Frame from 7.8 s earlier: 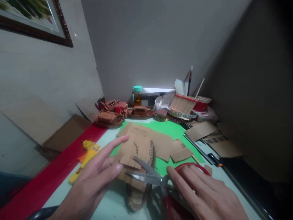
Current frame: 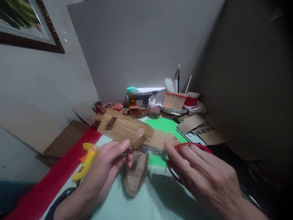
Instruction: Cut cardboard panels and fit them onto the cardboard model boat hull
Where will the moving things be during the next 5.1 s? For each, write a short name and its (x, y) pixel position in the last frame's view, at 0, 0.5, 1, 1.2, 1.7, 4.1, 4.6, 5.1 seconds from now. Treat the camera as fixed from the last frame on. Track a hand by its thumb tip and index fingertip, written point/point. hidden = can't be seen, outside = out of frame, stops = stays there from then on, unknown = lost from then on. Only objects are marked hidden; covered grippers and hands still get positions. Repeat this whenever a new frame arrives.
red-handled scissors: (167, 155) (167, 153) (174, 151) (174, 152) (176, 154) hidden (179, 151) (181, 147)
cardboard panel with window cutouts: (125, 130) (115, 131) (129, 139) (134, 147) (135, 149) hidden (132, 151) (148, 189)
small corrugated cardboard scrap: hidden hidden hidden hidden (162, 157) outside stops
left hand: (129, 139)/(127, 150) (120, 139)/(117, 147) (140, 157)/(138, 166) (150, 169)/(149, 186) (145, 162)/(146, 185) unknown
right hand: (176, 155)/(166, 146) (173, 158)/(164, 148) (155, 166)/(162, 145) (157, 159)/(164, 146) (160, 161)/(167, 147) unknown

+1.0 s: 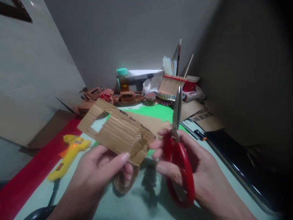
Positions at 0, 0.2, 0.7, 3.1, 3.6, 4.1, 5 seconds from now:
red-handled scissors: (175, 144) (175, 145) (178, 147) hidden (183, 144) (185, 139) (175, 146)
cardboard panel with window cutouts: (117, 131) (123, 140) (124, 143) hidden (119, 147) (141, 200) (136, 213)
small corrugated cardboard scrap: hidden hidden (159, 152) outside stops
left hand: (132, 152)/(129, 164) (143, 166)/(143, 187) (138, 157)/(139, 185) unknown
right hand: (151, 165)/(159, 137) (153, 156)/(162, 137) (157, 157)/(166, 139) unknown

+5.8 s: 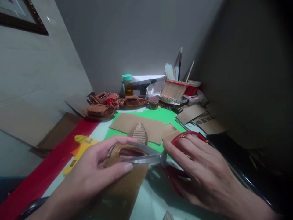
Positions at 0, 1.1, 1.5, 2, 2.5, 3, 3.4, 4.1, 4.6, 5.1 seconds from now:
red-handled scissors: (166, 159) (167, 163) (166, 162) (167, 161) (170, 154) (167, 161) stops
cardboard panel with window cutouts: (123, 183) (126, 187) (125, 189) (125, 188) (126, 180) (132, 178) (133, 181) (131, 180) (132, 181) (131, 183)
left hand: (140, 159)/(138, 143) (141, 162)/(139, 146) (142, 162)/(142, 148) (142, 161)/(141, 148) (137, 154)/(137, 140) (141, 157)/(142, 143) (141, 159)/(142, 143) (138, 161)/(139, 142) (139, 163)/(140, 144) (138, 162)/(141, 144)
right hand: (170, 163)/(162, 148) (174, 158)/(165, 148) (172, 157)/(165, 149) (173, 155)/(166, 150) (174, 157)/(167, 145) (173, 155)/(165, 147) (173, 156)/(165, 148) (173, 155)/(165, 149) (175, 157)/(166, 149) (176, 157)/(167, 150)

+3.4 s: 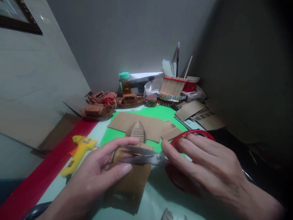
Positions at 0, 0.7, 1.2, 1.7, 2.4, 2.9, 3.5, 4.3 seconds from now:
red-handled scissors: (165, 160) (165, 160) (166, 160) (165, 160) (163, 160) (171, 147) (155, 155) (168, 154)
cardboard panel with window cutouts: (130, 180) (128, 179) (128, 180) (127, 182) (128, 182) (128, 176) (129, 176) (149, 190)
left hand: (138, 158)/(139, 141) (135, 160)/(136, 141) (135, 162)/(137, 143) (134, 161)/(138, 143) (137, 160)/(140, 143) (134, 155)/(136, 140) (133, 145)/(128, 133) (138, 156)/(141, 163)
right hand: (170, 153)/(162, 146) (171, 153)/(163, 146) (173, 154)/(163, 147) (173, 154)/(164, 148) (174, 152)/(163, 146) (177, 149)/(168, 141) (143, 183)/(143, 159) (151, 182)/(155, 147)

